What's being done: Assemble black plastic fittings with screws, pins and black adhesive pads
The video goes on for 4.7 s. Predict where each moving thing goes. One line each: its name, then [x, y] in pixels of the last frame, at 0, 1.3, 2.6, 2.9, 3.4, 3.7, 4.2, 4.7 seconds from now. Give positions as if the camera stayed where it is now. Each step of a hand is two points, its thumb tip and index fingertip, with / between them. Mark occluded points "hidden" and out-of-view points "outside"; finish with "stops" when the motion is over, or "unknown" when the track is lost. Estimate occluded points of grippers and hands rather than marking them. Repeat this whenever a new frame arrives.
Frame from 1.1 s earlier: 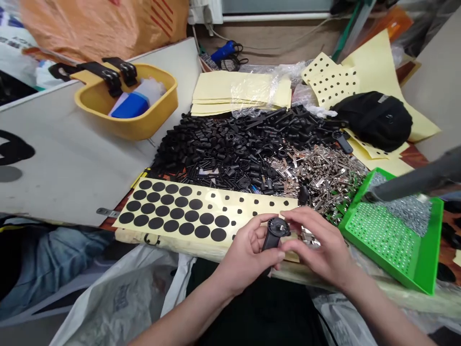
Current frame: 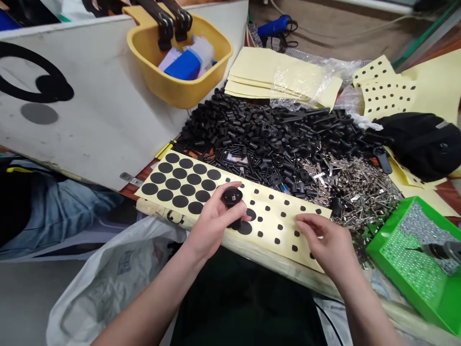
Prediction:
black plastic fitting with round head: [232, 199] [269, 211] [272, 227] [265, 229] [266, 217] [281, 222] [276, 212] [306, 236]
round black adhesive pad: [245, 228] [245, 228] hidden hidden [276, 237] [283, 239] [300, 241] [361, 237]
left hand: [244, 200]/[240, 185] [253, 210]/[269, 203] [265, 234]/[278, 219] [263, 234]/[275, 219] [276, 228]/[276, 214] [277, 230]/[282, 220] [275, 223]/[282, 212] [319, 250]/[313, 223]
right hand: [303, 224]/[299, 222] [276, 233]/[277, 237] [281, 237]/[279, 239] [283, 243]/[279, 246] [281, 244]/[276, 247] [281, 242]/[275, 245] [301, 247]/[298, 251] [354, 241]/[356, 222]

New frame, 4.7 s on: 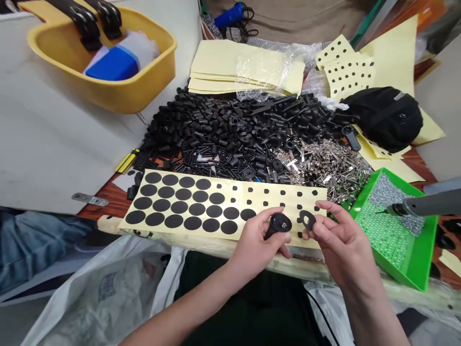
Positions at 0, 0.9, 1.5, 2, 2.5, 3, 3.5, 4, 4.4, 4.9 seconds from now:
black plastic fitting with round head: [279, 225] [289, 227] stops
round black adhesive pad: [307, 220] [298, 226] [296, 225] [297, 226] [297, 226] [296, 225] stops
left hand: [290, 237]/[286, 211] [294, 239]/[294, 214] [293, 237]/[293, 212] [294, 238]/[294, 213] [294, 238]/[292, 213] [293, 237]/[291, 211] [296, 226]/[296, 214] [295, 223]/[299, 219] [295, 225]/[298, 219] [299, 230]/[299, 224]
right hand: [316, 223]/[320, 204] [308, 226]/[316, 207] [306, 224]/[314, 207] [307, 225]/[314, 208] [306, 225]/[314, 209] [305, 225]/[314, 209] [305, 226]/[314, 210] [301, 225]/[313, 212] [302, 226]/[311, 214] [301, 229]/[303, 228]

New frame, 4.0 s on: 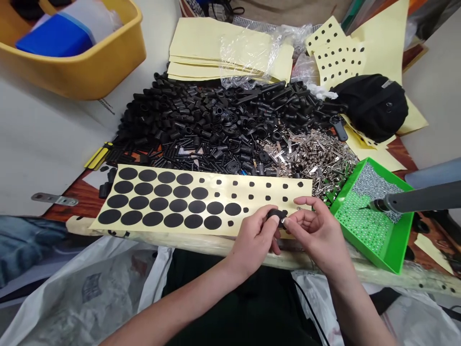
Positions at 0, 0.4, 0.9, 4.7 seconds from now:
right hand: [283, 218]/[297, 204] [284, 219]/[295, 206] [282, 222]/[286, 220] unknown

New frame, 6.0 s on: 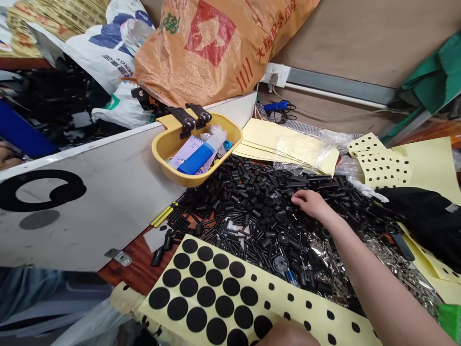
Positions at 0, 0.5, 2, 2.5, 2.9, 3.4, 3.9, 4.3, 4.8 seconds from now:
long yellow sheet of black pads: [249, 303] [249, 303] [249, 303] [249, 303] [249, 303] [249, 303] [249, 303] [249, 303] [268, 345]
black plastic lever arm: hidden hidden hidden [344, 255] [314, 296] [281, 213] [266, 218] stops
round black plastic cap: hidden hidden hidden hidden hidden [320, 262] [309, 263] [340, 312] outside
right hand: [291, 201]/[291, 204] [288, 202]/[292, 203] [354, 221]/[355, 218] [370, 278]/[355, 258] [342, 313]/[322, 301] [320, 261]/[320, 255] [315, 271]/[313, 271] [349, 334]/[335, 338] [300, 306]/[300, 292]

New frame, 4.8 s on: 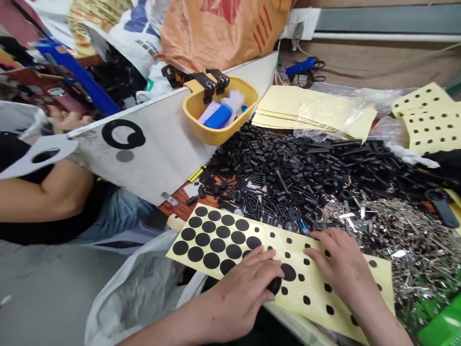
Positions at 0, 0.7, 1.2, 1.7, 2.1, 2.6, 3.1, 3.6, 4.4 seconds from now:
long yellow sheet of black pads: [277, 267] [287, 250] [285, 237] [298, 249] stops
round black plastic cap: [274, 284] [271, 240] [262, 237] [315, 284] [313, 279] [301, 255] [304, 257] [312, 263] [306, 251]
flat silver metal pin: hidden hidden hidden hidden hidden [404, 252] [321, 262] [328, 269] [355, 278]
left hand: [268, 295]/[289, 282] [267, 244]/[283, 235] [262, 245]/[271, 229] [318, 287]/[324, 283] [316, 279]/[321, 275] [300, 257]/[312, 249] [307, 263]/[312, 243] [312, 268]/[319, 250] [309, 258]/[312, 240]
right hand: [307, 245]/[309, 238] [337, 255]/[333, 251] [326, 264]/[321, 249] [389, 245]/[402, 248] [389, 242]/[402, 249] [409, 242]/[411, 241] [330, 270]/[325, 258] [339, 274]/[337, 263] [352, 276]/[345, 282]

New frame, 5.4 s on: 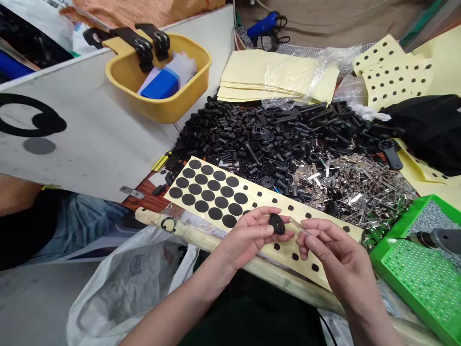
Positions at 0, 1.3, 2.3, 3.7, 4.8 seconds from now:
flat silver metal pin: [298, 226] [290, 233] [292, 233] [288, 234] [291, 230]
left hand: [276, 228]/[280, 213] [281, 230]/[285, 219] [283, 229]/[287, 220] [287, 237]/[289, 223] [286, 236]/[289, 221]
right hand: [307, 235]/[302, 225] [304, 241]/[293, 236] [300, 241]/[300, 233] [290, 235]/[289, 237] [296, 233]/[292, 239]

